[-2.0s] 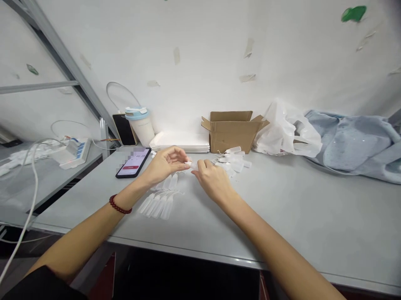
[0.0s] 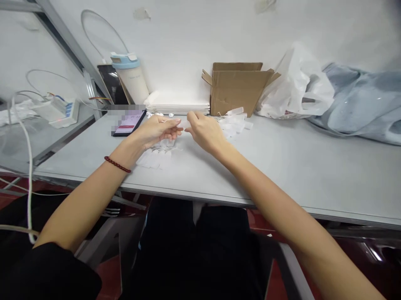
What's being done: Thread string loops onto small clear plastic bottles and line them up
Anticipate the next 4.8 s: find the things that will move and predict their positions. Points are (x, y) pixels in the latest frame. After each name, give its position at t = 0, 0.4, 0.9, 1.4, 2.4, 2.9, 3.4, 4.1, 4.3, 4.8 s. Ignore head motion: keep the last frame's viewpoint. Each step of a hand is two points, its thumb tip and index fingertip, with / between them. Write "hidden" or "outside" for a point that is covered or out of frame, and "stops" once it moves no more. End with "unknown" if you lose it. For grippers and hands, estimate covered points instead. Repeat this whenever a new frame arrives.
small clear plastic bottle with string: (186, 125) (188, 127) (191, 128) (189, 126) (203, 136) (206, 136) (204, 137) (205, 133) (205, 133) hidden
small clear plastic bottle with string: hidden hidden hidden hidden hidden (173, 140) (173, 140) (175, 142) (176, 144) (200, 131)
small white bottle cap: (180, 124) (182, 125) (186, 127) (183, 126) (190, 123) hidden hidden hidden hidden hidden
left hand: (183, 120)/(182, 130) (185, 126)/(183, 131) (191, 126)/(186, 134) (187, 120)/(183, 134) (191, 122)/(188, 131) (160, 118)/(159, 121) (158, 122)/(160, 120) (164, 124)/(158, 127) (169, 115)/(162, 121) (149, 109)/(148, 113)
right hand: (192, 126)/(190, 123) (188, 131)/(190, 125) (190, 130)/(193, 126) (188, 130)/(190, 124) (189, 121)/(201, 129) (219, 117)/(219, 114) (209, 120)/(209, 118) (175, 141)/(168, 141) (176, 141)/(170, 144) (194, 133)/(187, 134)

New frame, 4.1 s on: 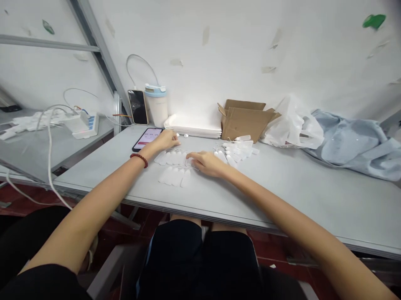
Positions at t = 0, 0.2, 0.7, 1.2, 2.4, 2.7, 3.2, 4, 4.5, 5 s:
small clear plastic bottle with string: (189, 160) (190, 162) (214, 153) (213, 151) (207, 150) (206, 150) (206, 154) stops
small white bottle cap: hidden hidden (170, 131) (172, 130) (200, 143) (198, 144) (199, 144) (201, 148) stops
left hand: (181, 144)/(176, 146) (188, 137)/(181, 141) (172, 131)/(170, 134) (172, 129)/(169, 131) (202, 144)/(204, 145) (201, 145)/(204, 145) (202, 145)/(205, 147) (205, 150)/(203, 154) (205, 150)/(197, 159) (207, 148)/(202, 156)
right hand: (194, 161)/(186, 160) (195, 161)/(188, 163) (213, 156)/(206, 156) (211, 156)/(205, 155) (204, 152)/(210, 145) (203, 152)/(205, 144) (207, 153)/(205, 148) (209, 150)/(210, 148) (206, 151)/(207, 150) (205, 152)/(208, 157)

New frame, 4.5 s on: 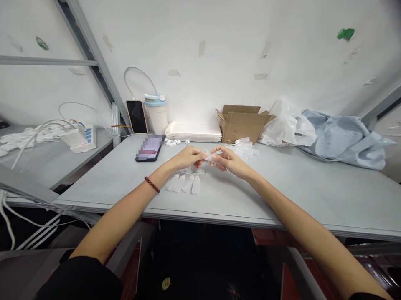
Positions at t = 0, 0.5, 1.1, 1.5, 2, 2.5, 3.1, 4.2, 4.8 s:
left hand: (212, 156)/(204, 165) (213, 154)/(208, 161) (213, 158)/(211, 162) (213, 160)/(212, 161) (213, 157)/(212, 159) (213, 159)/(211, 160) (214, 161)/(208, 166) (212, 159)/(210, 157) (212, 151)/(208, 159)
right hand: (212, 156)/(212, 155) (211, 158)/(213, 161) (212, 157)/(215, 162) (213, 158)/(216, 162) (211, 159)/(213, 160) (212, 161)/(212, 158) (217, 158)/(215, 155) (211, 159)/(211, 158) (211, 157)/(212, 154)

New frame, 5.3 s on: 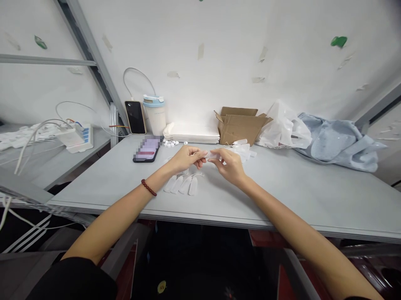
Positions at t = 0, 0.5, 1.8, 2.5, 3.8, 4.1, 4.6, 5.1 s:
small clear plastic bottle with string: (212, 156) (211, 157) (212, 157) (213, 161) (221, 163) (221, 163) hidden hidden
small clear plastic bottle with string: (193, 186) (193, 186) (193, 186) (193, 186) (192, 188) (192, 186) (209, 161) (206, 167)
small white bottle cap: hidden hidden hidden hidden hidden (185, 143) (198, 147) (201, 149)
left hand: (210, 153)/(205, 162) (210, 151)/(204, 163) (211, 151)/(205, 165) (206, 153)/(204, 160) (174, 147)/(174, 149) (187, 143)/(183, 146) (200, 146)/(198, 151) (205, 149)/(202, 154)
right hand: (210, 158)/(210, 155) (211, 157)/(208, 156) (210, 159)/(208, 157) (210, 154)/(216, 165) (194, 190)/(191, 190) (194, 191)/(193, 192) (208, 161)/(207, 159) (207, 168)/(203, 169)

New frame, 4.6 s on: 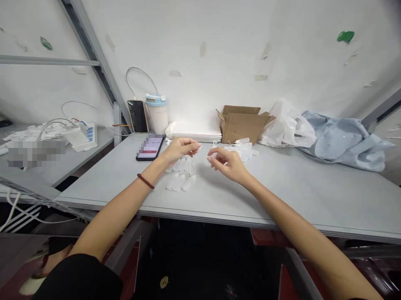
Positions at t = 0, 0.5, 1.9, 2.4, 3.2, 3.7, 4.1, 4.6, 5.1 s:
small clear plastic bottle with string: (211, 159) (208, 166) (217, 159) (217, 159) (217, 149) (212, 154) (214, 155) (212, 154) (214, 158)
small white bottle cap: (200, 146) (203, 147) (206, 154) (206, 154) (211, 146) (208, 152) (209, 153) (208, 153) (209, 157)
left hand: (202, 145)/(200, 150) (207, 148)/(205, 152) (210, 157)/(208, 156) (211, 158)/(207, 155) (216, 150)/(213, 148) (212, 148)/(206, 161) (215, 156)/(210, 160) (212, 148)/(206, 161) (212, 159)/(207, 166)
right hand: (210, 159)/(209, 158) (209, 167)/(205, 168) (217, 152)/(216, 155) (217, 152)/(216, 155) (221, 143)/(219, 145) (214, 150)/(213, 152) (215, 150)/(218, 156) (212, 155)/(210, 155) (212, 158)/(211, 163)

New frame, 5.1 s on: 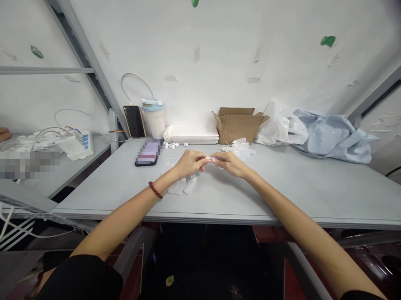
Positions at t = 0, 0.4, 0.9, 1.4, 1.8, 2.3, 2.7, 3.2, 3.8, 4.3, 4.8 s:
small clear plastic bottle with string: (190, 186) (190, 186) (190, 186) (190, 186) (188, 186) (197, 186) (200, 175) (205, 167) (204, 168) (204, 167) (206, 164)
small white bottle cap: hidden hidden hidden hidden hidden hidden (188, 150) (191, 170) (196, 156) (200, 155) (202, 152)
left hand: (212, 160)/(207, 168) (215, 164)/(213, 172) (186, 148)/(190, 147) (192, 147)/(190, 146) (192, 147)/(190, 150) (186, 148)/(189, 149) (189, 152)/(190, 153) (188, 172)/(193, 174) (197, 157)/(196, 160) (199, 155)/(199, 157) (202, 151)/(202, 156)
right hand: (212, 160)/(211, 165) (215, 158)/(219, 169) (221, 151)/(219, 149) (226, 149)/(223, 146) (193, 185)/(186, 183) (197, 187)/(193, 190) (201, 178)/(199, 180) (205, 171)/(203, 172) (204, 173)/(203, 175) (205, 171)/(204, 174) (205, 169)/(204, 171)

